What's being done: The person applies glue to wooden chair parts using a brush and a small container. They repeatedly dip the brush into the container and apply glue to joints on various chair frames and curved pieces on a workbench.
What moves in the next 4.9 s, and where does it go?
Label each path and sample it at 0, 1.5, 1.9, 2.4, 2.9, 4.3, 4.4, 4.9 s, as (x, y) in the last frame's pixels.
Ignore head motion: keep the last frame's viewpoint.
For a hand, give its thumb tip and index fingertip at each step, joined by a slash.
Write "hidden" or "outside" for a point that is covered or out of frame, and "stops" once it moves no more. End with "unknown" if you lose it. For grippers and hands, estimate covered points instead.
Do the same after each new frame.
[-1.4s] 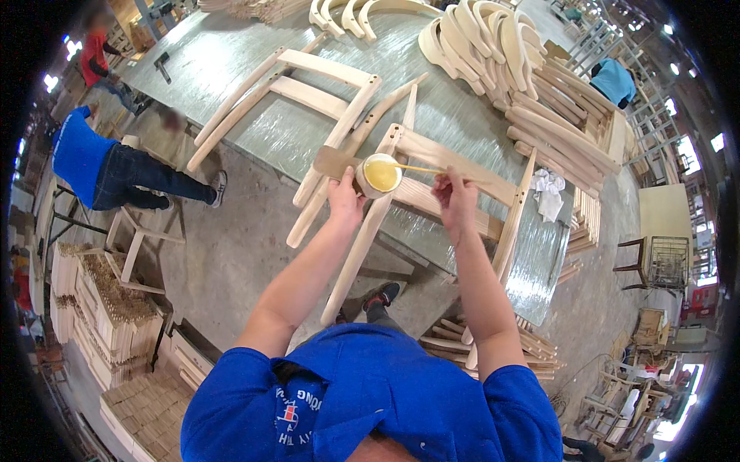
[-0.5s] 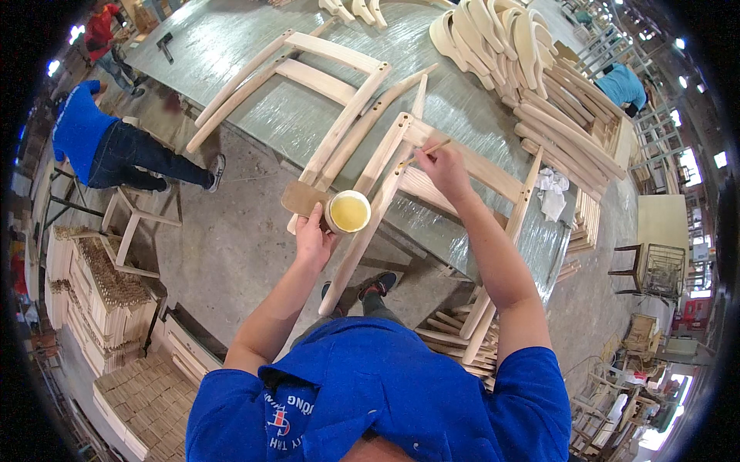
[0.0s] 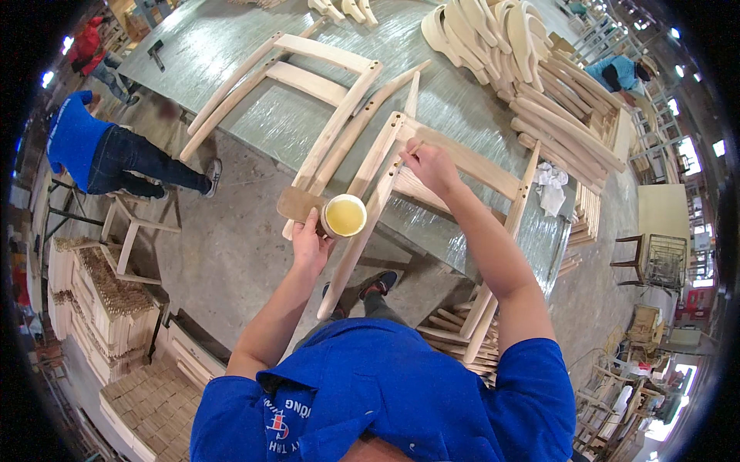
glue cup with brown cardboard tab: (343, 216) (493, 205) (485, 215) (477, 220) (471, 224) (514, 212) (507, 211) (472, 271)
thin wooden glue brush: (410, 152) (551, 215) (558, 193) (555, 186) (549, 180) (555, 228) (563, 224) (548, 226)
left hand: (313, 210)/(316, 205) (473, 191)/(469, 188) (466, 201)/(462, 199) (456, 209)/(452, 206) (449, 214)/(444, 212) (496, 199)/(491, 194) (486, 199)/(480, 195) (459, 253)/(457, 250)
right hand: (401, 155)/(411, 155) (563, 215)/(557, 218) (556, 191)/(559, 194) (552, 185)/(556, 188) (543, 178)/(546, 181) (568, 226)/(562, 230) (575, 223)/(571, 226) (546, 226)/(549, 227)

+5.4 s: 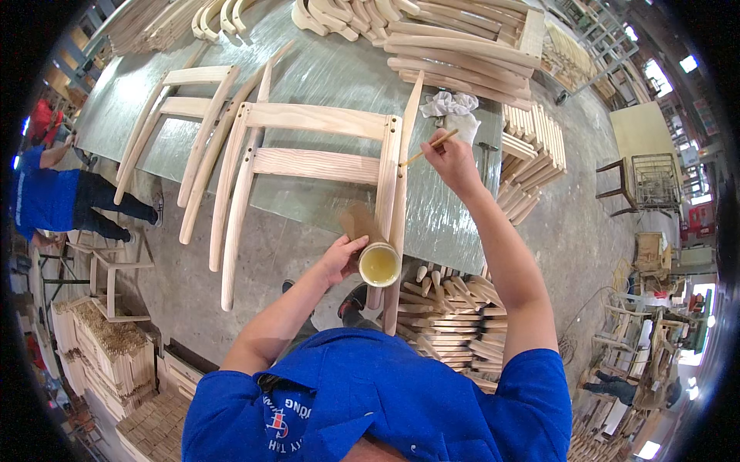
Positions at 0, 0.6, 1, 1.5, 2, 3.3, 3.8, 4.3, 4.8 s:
glue cup with brown cardboard tab: (379, 264) (372, 263) (360, 255) (354, 255) (350, 234) (436, 200) (386, 166) (308, 200) (331, 233)
thin wooden glue brush: (430, 147) (418, 150) (434, 120) (412, 107) (413, 119) (523, 235) (472, 203) (472, 141) (461, 153)
slim dark metal rod tool: (487, 161) (487, 161) (487, 161) (487, 161) (487, 161) (487, 161) (487, 161) (487, 161) (504, 265)
left hand: (366, 237)/(369, 235) (358, 236)/(359, 237) (342, 231)/(346, 231) (335, 231)/(338, 232) (327, 213)/(329, 213) (442, 170)/(442, 174) (395, 137)/(403, 145) (303, 174)/(314, 174) (348, 204)/(354, 210)
right hand: (425, 147)/(434, 150) (412, 149)/(421, 150) (427, 120)/(436, 126) (405, 106)/(415, 108) (411, 119)/(418, 114) (511, 237)/(516, 237) (491, 254)/(494, 245) (462, 155)/(469, 143) (492, 270)/(486, 273)

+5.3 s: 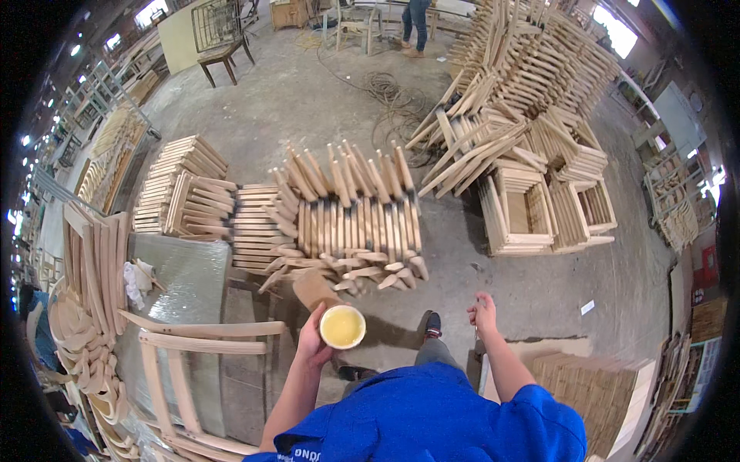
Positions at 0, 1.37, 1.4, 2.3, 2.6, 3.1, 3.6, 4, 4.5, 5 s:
glue cup with brown cardboard tab: (342, 327) (372, 90) (367, 89) (296, 47) (283, 25) (274, 11) (274, 0) outside outside outside
slim dark metal rod tool: (475, 314) (450, 92) (444, 88) (357, 40) hidden hidden hidden hidden outside outside
left hand: (319, 305)/(343, 304) (358, 88)/(365, 83) (355, 88)/(361, 83) (287, 47)/(290, 47) (276, 25)/(276, 25) (270, 11)/(270, 11) (267, 1)/(268, 2) outside outside outside
right hand: (473, 301)/(473, 291) (454, 98)/(454, 102) (448, 94)/(448, 99) (360, 43)/(362, 45) (363, 54)/(365, 57) (326, 27)/(327, 28) (311, 18)/(312, 20) (317, 12)/(319, 14) outside outside

